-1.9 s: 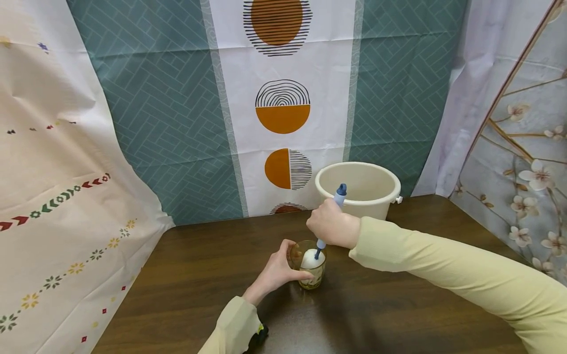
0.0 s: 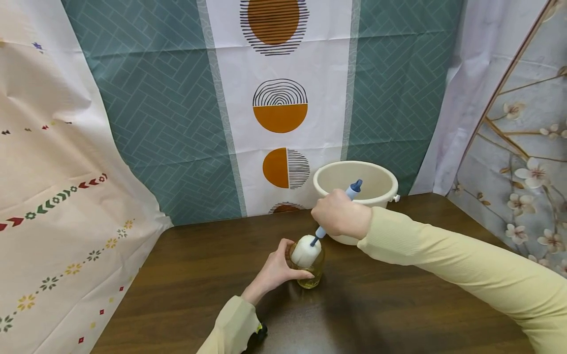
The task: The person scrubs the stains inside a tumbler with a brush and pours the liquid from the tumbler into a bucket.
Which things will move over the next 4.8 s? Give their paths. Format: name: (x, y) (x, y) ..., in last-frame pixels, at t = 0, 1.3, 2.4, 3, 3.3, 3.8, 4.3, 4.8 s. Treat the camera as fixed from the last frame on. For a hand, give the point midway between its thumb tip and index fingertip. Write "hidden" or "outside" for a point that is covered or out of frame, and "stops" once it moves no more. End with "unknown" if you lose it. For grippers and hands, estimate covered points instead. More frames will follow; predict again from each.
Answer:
sponge brush with blue handle: (328, 224) (332, 226) (359, 230) (382, 243) (399, 251) (422, 270) (422, 275) (422, 277)
right hand: (327, 220) (335, 220) (362, 235) (392, 250) (410, 260) (432, 279) (427, 285) (429, 288)

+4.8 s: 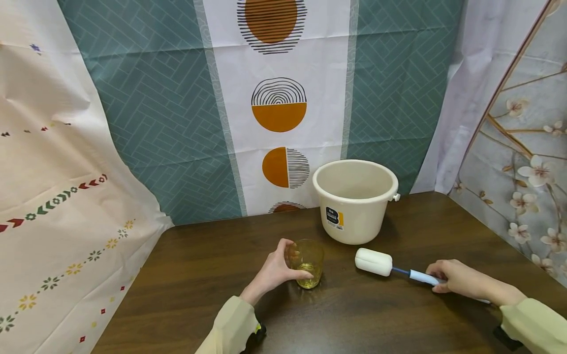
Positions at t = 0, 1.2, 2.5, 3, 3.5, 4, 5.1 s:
right hand: (429, 289) (416, 269) (389, 173) (381, 176) (379, 179) (385, 177) (385, 178)

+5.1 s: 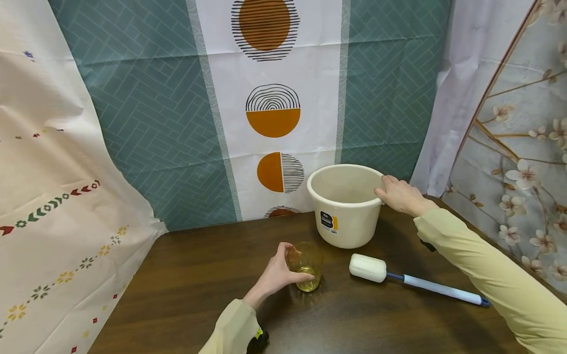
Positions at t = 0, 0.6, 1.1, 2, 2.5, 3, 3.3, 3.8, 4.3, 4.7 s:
yellow-tinted transparent tumbler: (306, 266) (307, 242) (305, 229) (300, 194) (303, 183) (306, 177) stops
left hand: (301, 261) (301, 236) (299, 222) (297, 186) (302, 178) (307, 174) (310, 173) (313, 175) (316, 173) (318, 171)

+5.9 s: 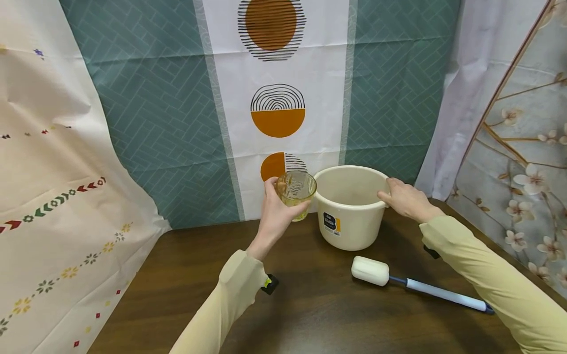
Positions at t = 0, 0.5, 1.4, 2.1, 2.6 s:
yellow-tinted transparent tumbler: (298, 194) (296, 247) (303, 277) (303, 276) hidden
left hand: (292, 190) (291, 242) (300, 270) (298, 271) unknown

